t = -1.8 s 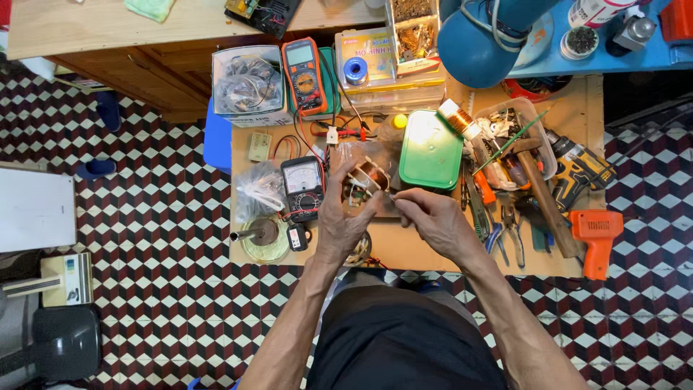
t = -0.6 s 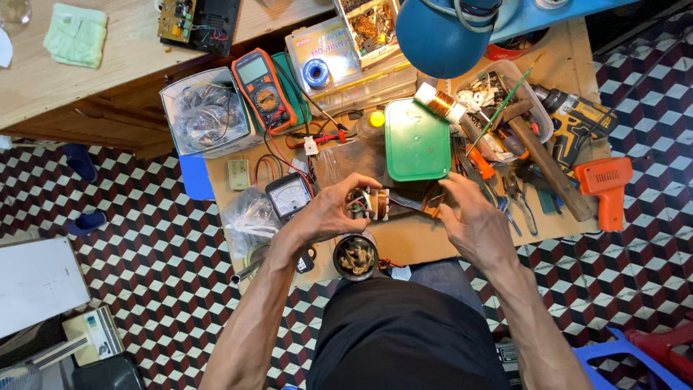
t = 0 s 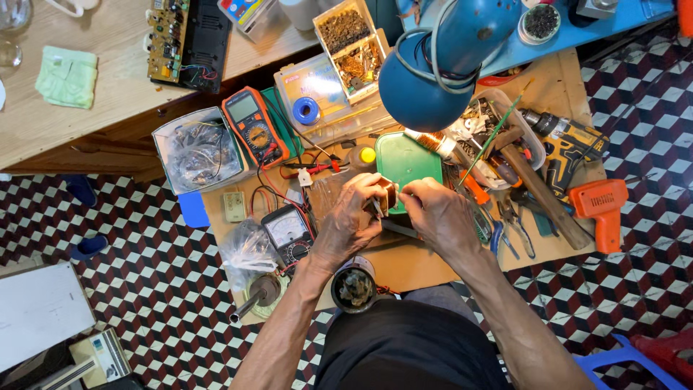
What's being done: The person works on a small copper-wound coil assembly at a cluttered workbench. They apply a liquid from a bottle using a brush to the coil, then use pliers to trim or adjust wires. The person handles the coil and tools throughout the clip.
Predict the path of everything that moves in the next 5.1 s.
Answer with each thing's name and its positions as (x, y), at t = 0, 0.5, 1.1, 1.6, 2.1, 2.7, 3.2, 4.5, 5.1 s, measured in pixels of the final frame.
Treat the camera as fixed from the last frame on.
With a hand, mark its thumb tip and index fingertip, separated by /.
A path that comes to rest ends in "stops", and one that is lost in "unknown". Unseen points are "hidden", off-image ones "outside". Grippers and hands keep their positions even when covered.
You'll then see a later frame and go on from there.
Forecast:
copper-wound coil assembly: (381, 196) (378, 180) (371, 171) (387, 197) (391, 234) (377, 208) (359, 185) (353, 212) (320, 198)
left hand: (379, 224)/(381, 191) (375, 197)/(378, 167) (384, 178)/(360, 155) (378, 189)/(380, 169) (383, 248)/(397, 202) (378, 218)/(373, 186) (343, 176)/(350, 163) (356, 227)/(344, 199) (298, 202)/(313, 190)
right hand: (403, 196)/(407, 193) (410, 178)/(410, 174) (416, 224)/(415, 221) (421, 232)/(430, 194) (427, 216)/(417, 219) (421, 242)/(415, 249) (403, 269)/(402, 229) (409, 261)/(417, 270) (404, 295)/(403, 293)

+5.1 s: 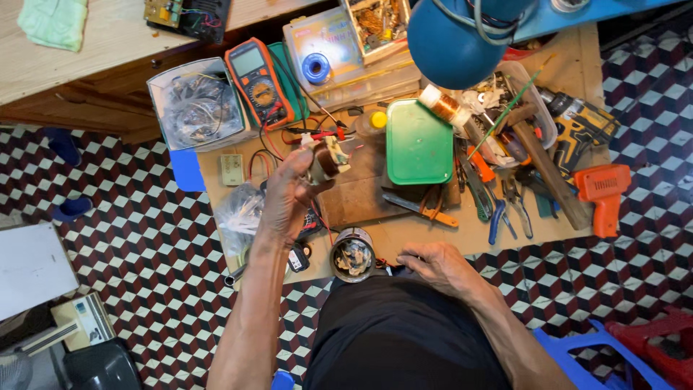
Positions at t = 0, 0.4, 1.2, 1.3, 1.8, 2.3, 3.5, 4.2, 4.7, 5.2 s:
copper-wound coil assembly: (324, 161) (331, 196) (360, 194) (361, 196) (395, 219) (399, 237) (350, 200) stops
round metal can of scraps: (352, 257) (352, 257) (352, 257) (352, 257) (352, 257) (352, 257) (352, 257) (352, 257) (354, 265) (275, 240)
left hand: (306, 156)/(320, 148) (303, 185)/(326, 174) (354, 200)/(354, 179) (357, 200)/(356, 179) (389, 232)/(390, 204) (395, 254)/(392, 227) (408, 220)/(409, 217) (411, 209)/(406, 209) (338, 272)/(325, 251) (256, 260)/(246, 246)
right hand: (404, 262)/(402, 261) (414, 307)/(412, 303) (476, 319)/(478, 311) (478, 318)/(479, 309) (500, 311)/(498, 303) (499, 293)/(498, 287) (454, 250)/(454, 248) (461, 225)/(461, 224) (446, 216)/(446, 211) (440, 213)/(441, 209)

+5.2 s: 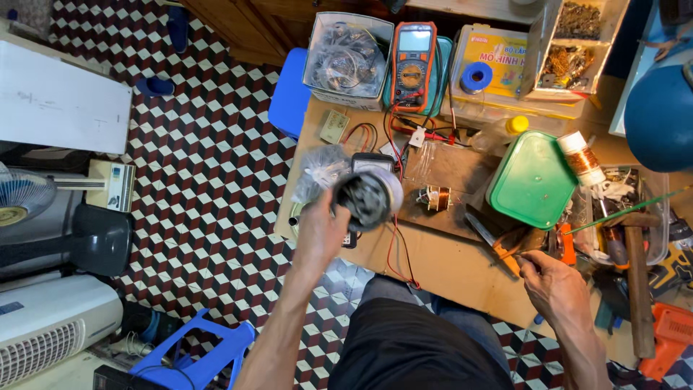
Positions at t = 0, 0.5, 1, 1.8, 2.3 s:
copper-wound coil assembly: (435, 199) (435, 199) (453, 198) (448, 238) (440, 249)
round metal can of scraps: (367, 198) (437, 156) (468, 150) stops
left hand: (342, 207)/(337, 189) (414, 152)/(412, 142) (443, 198)/(438, 177) (435, 244)/(462, 228) (427, 259)/(452, 240)
right hand: (524, 259)/(522, 256) (530, 270)/(529, 266) (522, 289)/(519, 285) (631, 307)/(624, 301) outside

